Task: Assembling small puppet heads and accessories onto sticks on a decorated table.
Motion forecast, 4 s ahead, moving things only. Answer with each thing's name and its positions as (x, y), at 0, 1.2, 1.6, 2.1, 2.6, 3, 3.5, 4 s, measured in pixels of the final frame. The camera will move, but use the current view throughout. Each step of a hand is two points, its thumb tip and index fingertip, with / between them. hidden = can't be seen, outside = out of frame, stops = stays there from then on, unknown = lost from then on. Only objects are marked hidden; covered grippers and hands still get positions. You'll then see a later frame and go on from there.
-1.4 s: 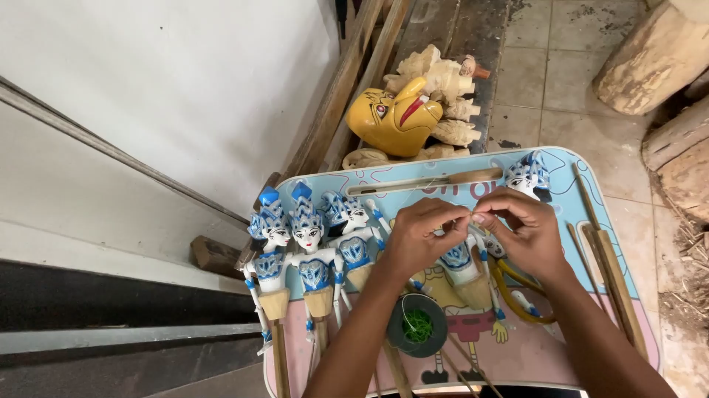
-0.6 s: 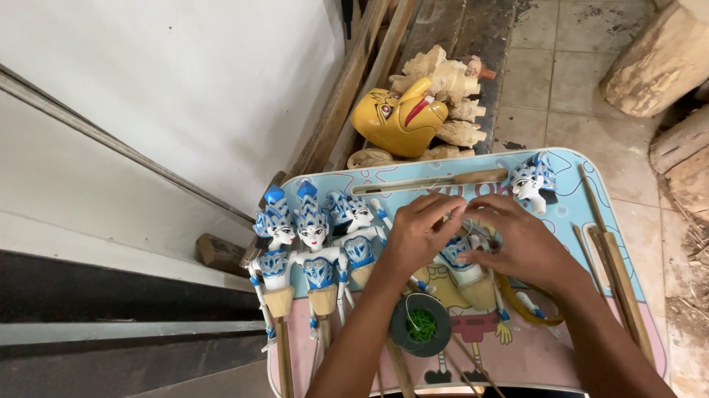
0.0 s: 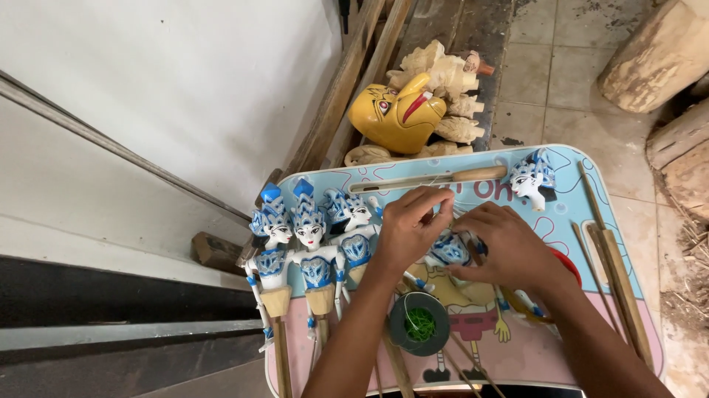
headless blue and white puppet torso with arms: (452, 252) (484, 205) (485, 203) (484, 203) (486, 203) (488, 202) stops
left hand: (450, 200)/(456, 196) (446, 200)/(452, 195) (443, 200)/(451, 195) (443, 198)/(453, 195) (443, 196)/(451, 193) (442, 196)/(449, 182) (438, 204)/(454, 192) (450, 204)/(448, 183)
right hand: (448, 271)/(453, 235) (477, 211)/(502, 175) (474, 213)/(499, 175) (471, 213)/(498, 175) (472, 214)/(500, 176) (472, 212)/(503, 176) (473, 214)/(502, 179) (477, 213)/(508, 175)

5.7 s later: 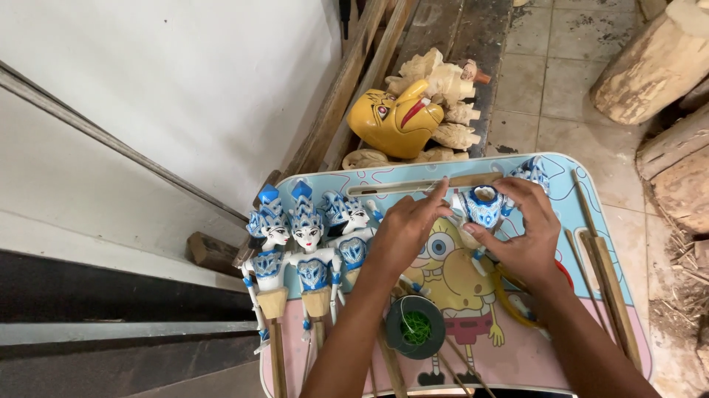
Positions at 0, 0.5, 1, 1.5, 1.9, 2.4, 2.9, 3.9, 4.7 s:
left hand: (442, 211)/(449, 187) (440, 202)/(448, 204) (440, 203)/(445, 200) (437, 205)/(444, 208) (436, 204)/(443, 209) (441, 204)/(447, 196) (441, 205)/(448, 203) (443, 208)/(445, 197) (430, 197)/(444, 205)
right hand: (467, 220)/(495, 184) (468, 222)/(496, 185) (467, 221)/(495, 184) (468, 223)/(495, 186) (467, 224)/(495, 188) (467, 223)/(495, 185) (468, 221)/(495, 186) (465, 223)/(491, 190) (464, 227)/(486, 196)

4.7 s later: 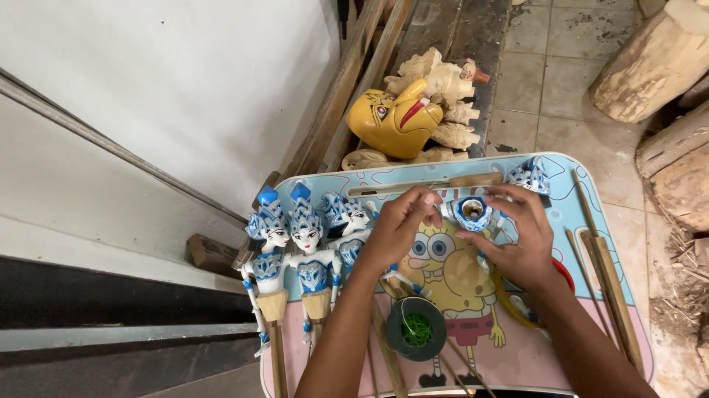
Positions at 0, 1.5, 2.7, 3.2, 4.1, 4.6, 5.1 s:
headless blue and white puppet torso with arms: (472, 214) (472, 211) (472, 201) stops
left hand: (430, 198)/(444, 205) (438, 215)/(438, 215) (447, 215)/(449, 200) (443, 215)/(449, 198) (445, 212)/(450, 192) (449, 216)/(455, 193) (451, 218)/(453, 196)
right hand: (464, 228)/(486, 197) (462, 225)/(472, 203) (471, 218)/(471, 202) (472, 213)/(471, 198) (470, 216)/(473, 199) (468, 215)/(475, 201) (465, 209)/(475, 202)

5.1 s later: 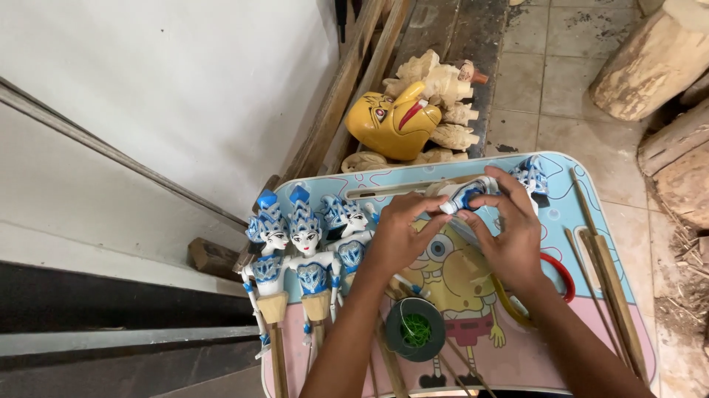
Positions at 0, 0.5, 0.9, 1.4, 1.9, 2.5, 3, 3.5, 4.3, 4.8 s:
headless blue and white puppet torso with arms: (468, 199) (469, 196) (468, 194) (466, 198) (457, 198) (452, 203) stops
left hand: (448, 219)/(449, 197) (445, 215)/(446, 196) (448, 215)/(447, 195) (443, 210)/(442, 191) (428, 201)/(423, 175) (424, 202)/(429, 181) (425, 204)/(429, 183) (426, 201)/(421, 182) (432, 205)/(423, 175) (436, 206)/(427, 177)
right hand: (461, 209)/(472, 202) (457, 208)/(468, 195) (460, 204)/(470, 196) (466, 202)/(488, 203) (459, 209)/(454, 173) (461, 201)/(442, 186) (455, 188)/(453, 188) (453, 184)/(455, 183) (462, 192)/(456, 187) (463, 186)/(464, 184)

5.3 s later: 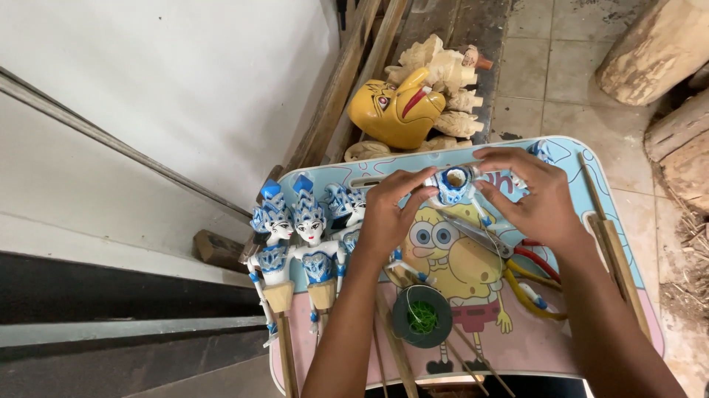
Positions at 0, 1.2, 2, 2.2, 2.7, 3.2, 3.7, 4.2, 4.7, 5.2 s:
thin white string: (479, 168) (494, 183) (490, 179) (490, 173) (480, 184) (474, 184) (473, 182) (465, 183) (464, 183) (475, 182)
left hand: (434, 190)/(435, 165) (435, 193)/(436, 168) (437, 191)/(436, 172) (438, 193)/(438, 174) (437, 194)/(437, 175) (436, 192)/(436, 174) (437, 193)/(437, 175) (435, 190)/(437, 169) (443, 193)/(436, 182) (434, 191)/(434, 184)
right hand: (479, 178)/(476, 165) (508, 180)/(501, 184) (499, 177)/(496, 173) (516, 174)/(521, 175) (485, 195)/(481, 168) (484, 190)/(473, 188) (481, 188)/(477, 187) (474, 188)/(474, 167) (470, 188)/(462, 173) (483, 181)/(474, 182)

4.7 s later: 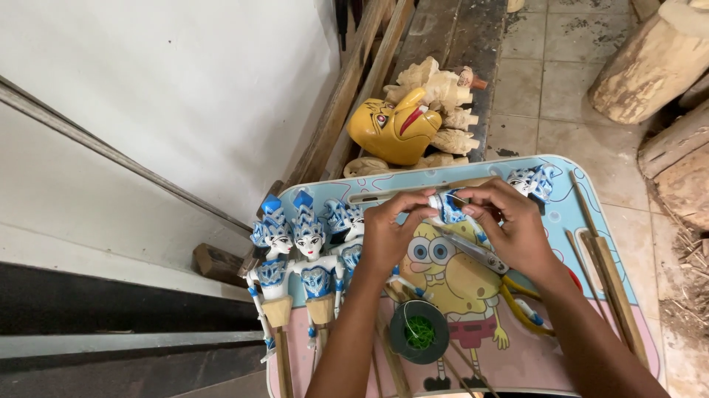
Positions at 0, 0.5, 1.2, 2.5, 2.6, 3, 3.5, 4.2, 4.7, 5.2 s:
headless blue and white puppet torso with arms: (452, 208) (455, 206) (449, 199) (454, 203) (451, 206) (434, 223) (433, 237) (439, 245) stops
thin white string: (459, 199) (469, 198) (485, 192) (460, 201) (454, 205) (445, 209) (450, 213) (446, 213) (437, 223) (430, 233)
left hand: (439, 208)/(432, 198) (430, 206)/(430, 200) (424, 200)/(421, 198) (451, 207)/(453, 187) (449, 208)/(449, 187) (440, 212)/(444, 195) (438, 215)/(453, 199) (442, 215)/(451, 211) (436, 217)/(446, 213) (439, 219)/(444, 222)
right hand: (464, 204)/(457, 189) (477, 197)/(468, 199) (508, 187)/(500, 191) (471, 204)/(462, 207) (469, 206)/(460, 210) (460, 209)/(452, 213) (462, 209)/(453, 213) (453, 208)/(449, 201) (444, 212)/(440, 206) (444, 217)/(437, 217)

